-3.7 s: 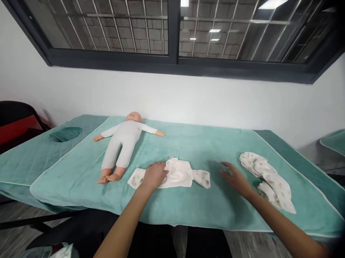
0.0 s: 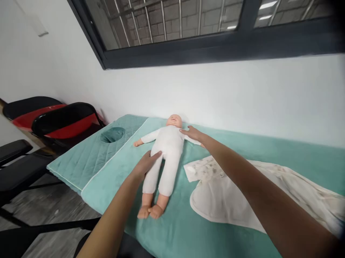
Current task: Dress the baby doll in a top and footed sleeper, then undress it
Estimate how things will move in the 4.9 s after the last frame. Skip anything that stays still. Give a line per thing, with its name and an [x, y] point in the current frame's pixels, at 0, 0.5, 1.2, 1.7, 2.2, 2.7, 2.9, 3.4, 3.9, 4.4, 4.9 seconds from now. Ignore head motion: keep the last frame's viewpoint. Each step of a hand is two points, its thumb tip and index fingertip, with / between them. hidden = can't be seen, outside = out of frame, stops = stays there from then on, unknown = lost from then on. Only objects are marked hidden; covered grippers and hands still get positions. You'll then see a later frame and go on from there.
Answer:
baby doll: [169, 145] [181, 148] [335, 224] [305, 194] [311, 201] [322, 221] [321, 218] [343, 226] [327, 223] [318, 223] [333, 233]
white printed baby top: [226, 195] [226, 195] [226, 195] [219, 197] [222, 196] [233, 199] [239, 200] [231, 181] [265, 180] [251, 180] [254, 185]
left hand: [160, 150]/[159, 152] [173, 152]/[173, 149] [308, 237]/[278, 208] [214, 173]/[212, 169] [214, 170]/[214, 172] [222, 168]/[222, 170] [236, 167]/[235, 175] [279, 162]/[276, 170] [283, 206]/[269, 184] [253, 201]/[245, 196] [246, 190]/[241, 199]

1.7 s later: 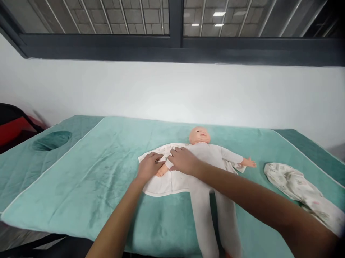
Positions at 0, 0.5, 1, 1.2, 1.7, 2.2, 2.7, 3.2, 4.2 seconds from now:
baby doll: [209, 161] [210, 164] [207, 172] [211, 172] [214, 172] [208, 173] [204, 175] [206, 178] [206, 180]
white printed baby top: [170, 181] [167, 178] [173, 177] [178, 177] [168, 163] [188, 157] [179, 159] [178, 162] [167, 162]
left hand: [162, 161]/[162, 159] [156, 158]/[158, 160] [160, 154]/[163, 157] [172, 152]/[173, 158] [197, 143]/[197, 149] [191, 171]/[187, 159] [177, 173]/[176, 172] [168, 166]/[168, 174] [171, 178]/[171, 178]
right hand: [169, 171]/[172, 163] [170, 157]/[174, 153] [213, 149]/[215, 156] [221, 154]/[221, 166] [217, 161]/[219, 161] [213, 163]/[211, 160] [216, 175]/[215, 172] [213, 171]/[210, 165] [212, 174]/[208, 164]

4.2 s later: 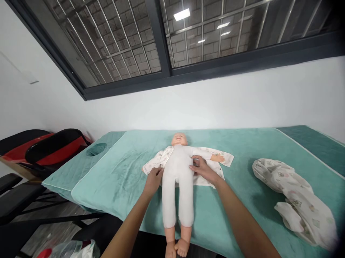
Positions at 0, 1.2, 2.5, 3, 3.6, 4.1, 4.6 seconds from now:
baby doll: [178, 166] [180, 165] [174, 155] [169, 166] stops
white printed baby top: [162, 159] [168, 172] [203, 172] [190, 158] [184, 159] [184, 165] [181, 166]
left hand: [164, 170]/[165, 171] [171, 151]/[172, 153] [201, 153]/[202, 148] [181, 143]/[182, 144] [174, 172]/[177, 171] [158, 178]/[156, 172] [154, 177]/[160, 173]
right hand: [191, 166]/[192, 159] [191, 166]/[191, 159] [210, 150]/[209, 148] [195, 184]/[181, 167] [185, 185]/[191, 187] [206, 184]/[208, 187] [212, 177]/[212, 182]

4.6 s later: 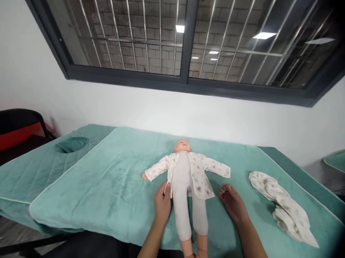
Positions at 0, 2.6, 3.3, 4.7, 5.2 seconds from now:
white printed footed sleeper pants: [281, 203] [276, 201] [202, 206] [204, 242] [211, 253]
right hand: [228, 187]/[228, 191] [281, 201]/[279, 199] [246, 243]/[248, 242] [213, 239]/[213, 217] outside/[216, 242]

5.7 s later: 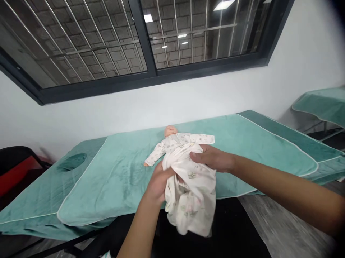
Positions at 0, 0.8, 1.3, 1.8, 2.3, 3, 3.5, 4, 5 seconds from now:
baby doll: [174, 140] [174, 140] [174, 140] [174, 140] [188, 141] [180, 142] stops
white printed footed sleeper pants: [191, 190] [203, 216] [201, 203] [200, 183] [202, 180] [192, 167] [188, 166] [190, 170] [191, 168]
right hand: [190, 161]/[184, 169] [209, 197]/[203, 197] [208, 180]/[208, 184] [202, 158]/[196, 161] unknown

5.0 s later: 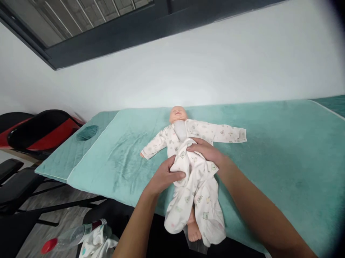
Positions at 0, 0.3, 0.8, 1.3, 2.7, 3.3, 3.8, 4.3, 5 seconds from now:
white printed baby top: [197, 132] [197, 132] [197, 132] [197, 132] [197, 132] [201, 141] [214, 141] [223, 140] [223, 140]
white printed footed sleeper pants: [195, 186] [193, 190] [193, 193] [197, 212] [191, 209] [190, 205] [190, 205] [190, 206] [187, 190]
left hand: [183, 166]/[184, 158] [176, 157]/[178, 152] [173, 156]/[180, 150] [171, 237]/[171, 218] [160, 172]/[163, 181] [179, 164]/[178, 152] [139, 155]/[139, 159] [170, 176]/[168, 173] [169, 147]/[169, 140]
right hand: [185, 151]/[181, 149] [187, 169]/[182, 165] [190, 181]/[182, 172] [189, 201]/[187, 186] [188, 185]/[181, 178] [194, 143]/[196, 139] [229, 126]/[234, 133] [188, 164]/[191, 164] [199, 140]/[197, 139]

